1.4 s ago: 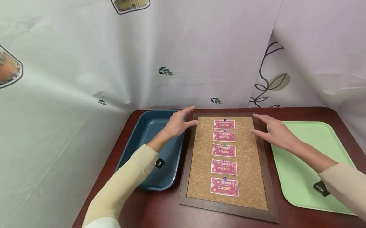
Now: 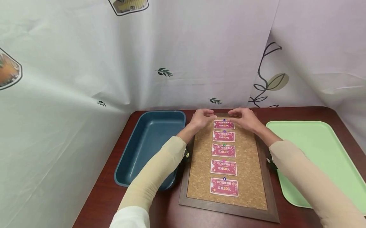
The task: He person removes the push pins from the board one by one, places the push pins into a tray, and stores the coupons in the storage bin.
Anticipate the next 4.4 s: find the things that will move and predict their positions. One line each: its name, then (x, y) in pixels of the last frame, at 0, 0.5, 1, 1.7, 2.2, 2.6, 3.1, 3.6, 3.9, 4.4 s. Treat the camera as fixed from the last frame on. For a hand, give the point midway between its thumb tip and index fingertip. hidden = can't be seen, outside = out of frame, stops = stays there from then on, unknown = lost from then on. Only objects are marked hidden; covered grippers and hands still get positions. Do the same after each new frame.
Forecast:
left hand: (213, 114) (214, 118) (215, 119) stops

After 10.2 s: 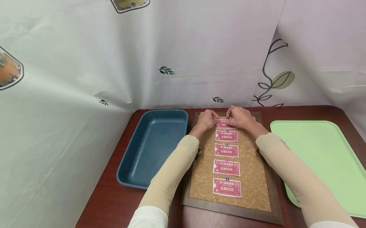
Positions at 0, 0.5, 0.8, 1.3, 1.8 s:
pink coupon: (227, 124) (227, 123) (227, 123) (223, 120) (211, 111)
left hand: (217, 120) (217, 120) (218, 119) (215, 114) (201, 105)
right hand: (227, 120) (227, 119) (228, 119) (233, 115) (245, 113)

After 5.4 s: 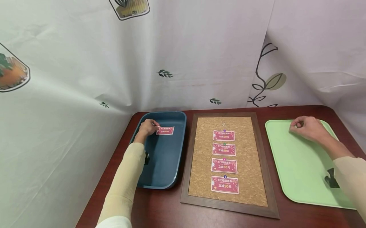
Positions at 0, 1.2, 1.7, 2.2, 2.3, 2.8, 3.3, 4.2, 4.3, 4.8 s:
left hand: (155, 128) (151, 124) (151, 115) (164, 104) (168, 103) (187, 104) (199, 110) (213, 124) (213, 125) (214, 129)
right hand: (294, 127) (295, 122) (287, 113) (271, 111) (267, 111) (248, 117) (235, 126) (224, 130) stops

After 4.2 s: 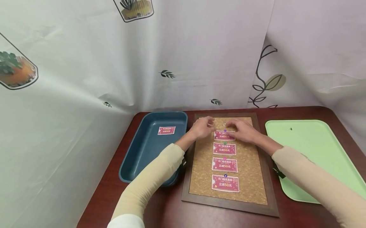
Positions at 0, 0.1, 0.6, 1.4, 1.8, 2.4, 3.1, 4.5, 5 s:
left hand: (213, 124) (214, 125) (215, 129) (215, 132) stops

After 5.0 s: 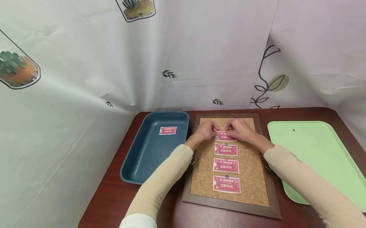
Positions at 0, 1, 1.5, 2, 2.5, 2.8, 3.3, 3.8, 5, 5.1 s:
purple push pin: hidden (227, 131) (227, 131) (226, 131) hidden hidden hidden hidden (231, 123) (234, 122)
right hand: (226, 132) (225, 131) (225, 132) (225, 132) (226, 132) (226, 133) (226, 133) (226, 132) (231, 125) (233, 123)

